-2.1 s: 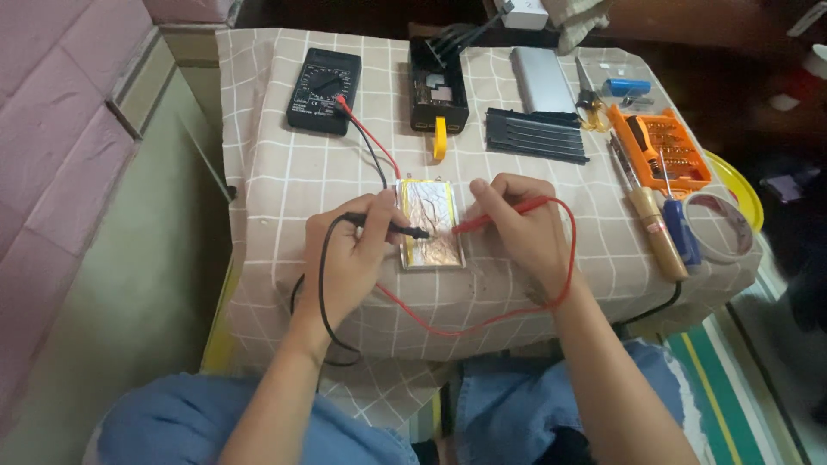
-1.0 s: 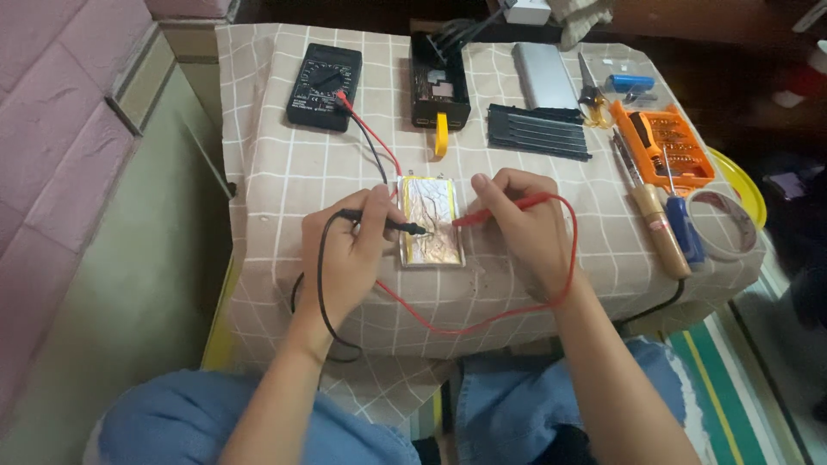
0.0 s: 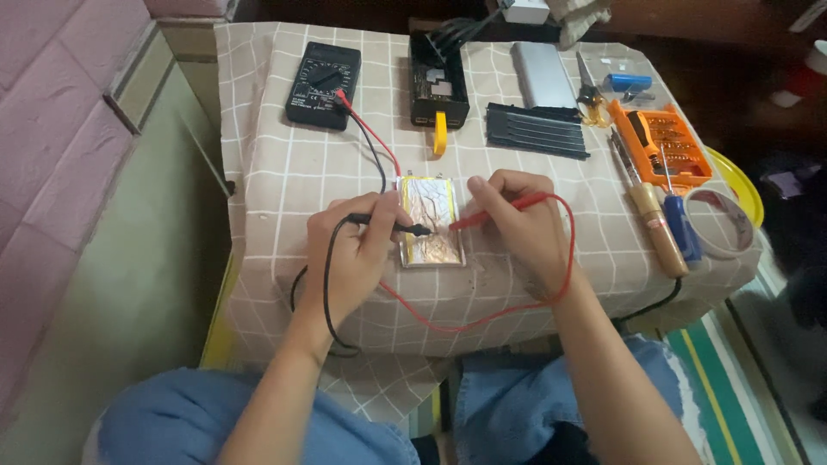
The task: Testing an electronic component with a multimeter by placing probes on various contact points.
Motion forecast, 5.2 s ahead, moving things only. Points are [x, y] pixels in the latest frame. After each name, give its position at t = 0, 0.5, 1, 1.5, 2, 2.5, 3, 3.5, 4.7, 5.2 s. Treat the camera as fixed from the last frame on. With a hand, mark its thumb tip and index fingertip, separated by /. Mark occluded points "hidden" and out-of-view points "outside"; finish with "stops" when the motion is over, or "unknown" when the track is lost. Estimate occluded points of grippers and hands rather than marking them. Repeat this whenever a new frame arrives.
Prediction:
right hand: [468, 179]/[479, 217] [474, 174]/[482, 215] [468, 176]/[480, 219] [469, 176]/[474, 212] [474, 169]/[475, 203] [473, 173]/[475, 207] [472, 173]/[475, 207] [479, 172]/[477, 204] [463, 181]/[470, 199] [464, 184]/[470, 204]

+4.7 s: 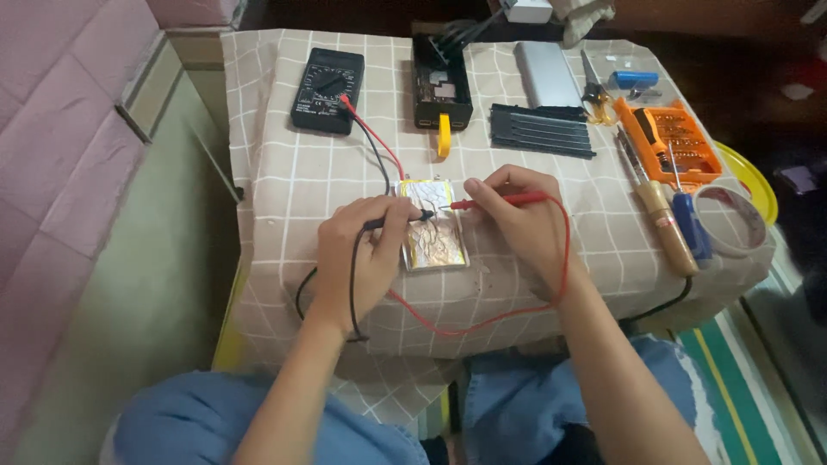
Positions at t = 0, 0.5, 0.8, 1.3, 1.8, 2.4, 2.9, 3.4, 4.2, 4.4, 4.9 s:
left hand: [407, 202]/[414, 223] [404, 195]/[416, 218] [406, 197]/[416, 219] [406, 194]/[416, 220] [409, 197]/[416, 221] [407, 195]/[415, 219] [405, 194]/[415, 216] [402, 198]/[415, 210] [406, 196]/[420, 204] stops
right hand: [467, 185]/[475, 203] [468, 189]/[474, 208] [470, 186]/[474, 207] [468, 182]/[471, 210] [473, 178]/[473, 208] [474, 176]/[474, 204] [473, 178]/[473, 204] [469, 180]/[470, 200] [466, 181]/[464, 196] stops

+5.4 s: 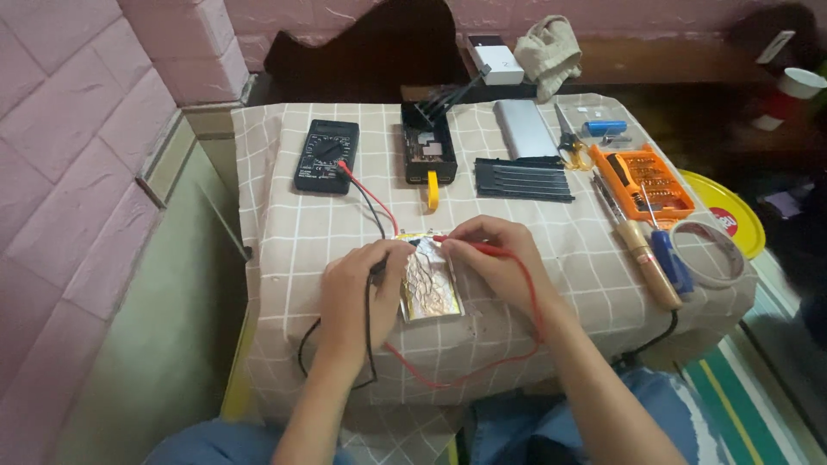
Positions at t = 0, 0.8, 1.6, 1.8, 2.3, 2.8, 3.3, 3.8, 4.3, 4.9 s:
black multimeter probe: [393, 257] [393, 262] [380, 253] [401, 258] [401, 255] [397, 259] [414, 280] [401, 332] [204, 297] [233, 284]
red multimeter probe: [472, 245] [477, 257] [490, 238] [495, 238] [493, 238] [483, 239] [498, 262] [494, 256] [500, 238] [488, 239]
left hand: [403, 249]/[412, 253] [395, 244]/[411, 263] [389, 245]/[393, 229] [413, 248]/[414, 242] [415, 241]/[411, 235] [410, 245]/[405, 242] [434, 276]/[437, 261] [427, 342]/[420, 299] [305, 413]/[242, 296] [252, 308]/[274, 282]
right hand: [445, 246]/[448, 240] [447, 251]/[453, 256] [464, 217]/[463, 237] [471, 215]/[466, 236] [464, 235]/[473, 237] [466, 243]/[460, 232] [496, 264]/[485, 250] [481, 265]/[477, 255] [486, 236]/[477, 225] [470, 233]/[464, 231]

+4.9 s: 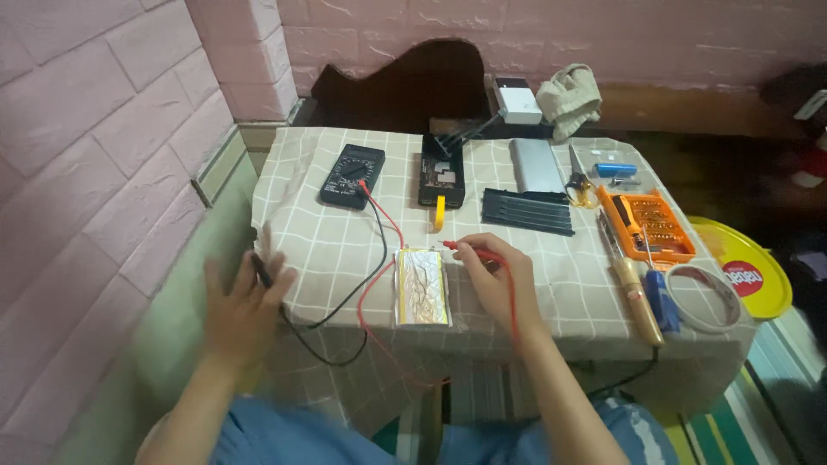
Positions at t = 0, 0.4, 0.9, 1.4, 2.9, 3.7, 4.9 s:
black multimeter probe: [261, 270] [206, 264] [191, 248] [328, 230] [385, 262] [387, 261] [397, 269]
left hand: [274, 293]/[293, 271] [237, 325]/[219, 253] [253, 304]/[210, 236] [290, 230]/[322, 230] [407, 243]/[406, 258] [401, 241]/[399, 269] [415, 254]/[414, 269]
right hand: [458, 246]/[453, 244] [462, 243]/[457, 243] [457, 247]/[452, 246] [458, 256]/[460, 256] [450, 254]/[451, 257] [458, 255]/[459, 257] [454, 259]/[457, 264]

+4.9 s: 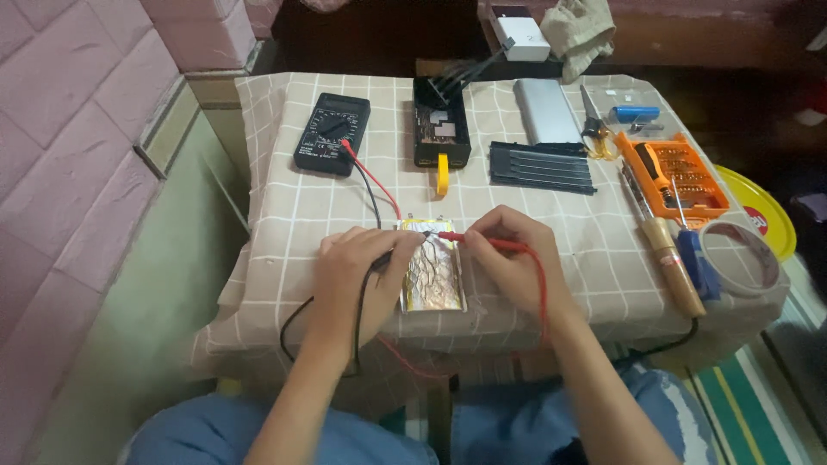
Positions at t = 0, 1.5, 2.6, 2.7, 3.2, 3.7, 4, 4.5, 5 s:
red multimeter probe: [481, 242] [487, 239] [485, 244] [485, 245] [485, 245] [486, 249] [488, 246] [490, 243] [497, 246]
left hand: [420, 232]/[418, 250] [419, 235]/[415, 257] [413, 234]/[415, 259] [416, 236]/[415, 267] [418, 239]/[421, 261] [414, 239]/[414, 266] [420, 241]/[410, 268] [423, 242]/[421, 254] [426, 247]/[426, 256]
right hand: [465, 234]/[467, 240] [475, 235]/[473, 238] [473, 235]/[472, 241] [474, 237]/[473, 242] [474, 238]/[473, 244] [475, 240]/[476, 247] [479, 239]/[478, 244] [480, 233]/[478, 238] [490, 236]/[489, 241]

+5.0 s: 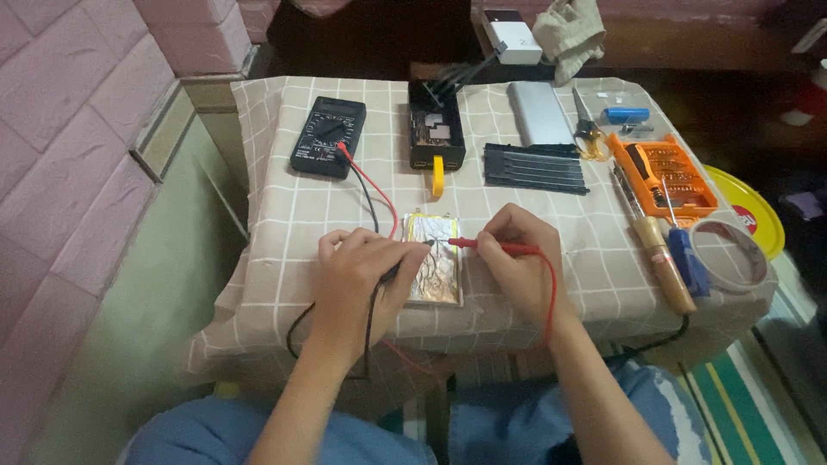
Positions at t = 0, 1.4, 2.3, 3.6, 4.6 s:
right hand: [484, 235]/[483, 241] [483, 210]/[483, 242] [483, 211]/[482, 244] [482, 213]/[479, 244] [492, 212]/[478, 245]

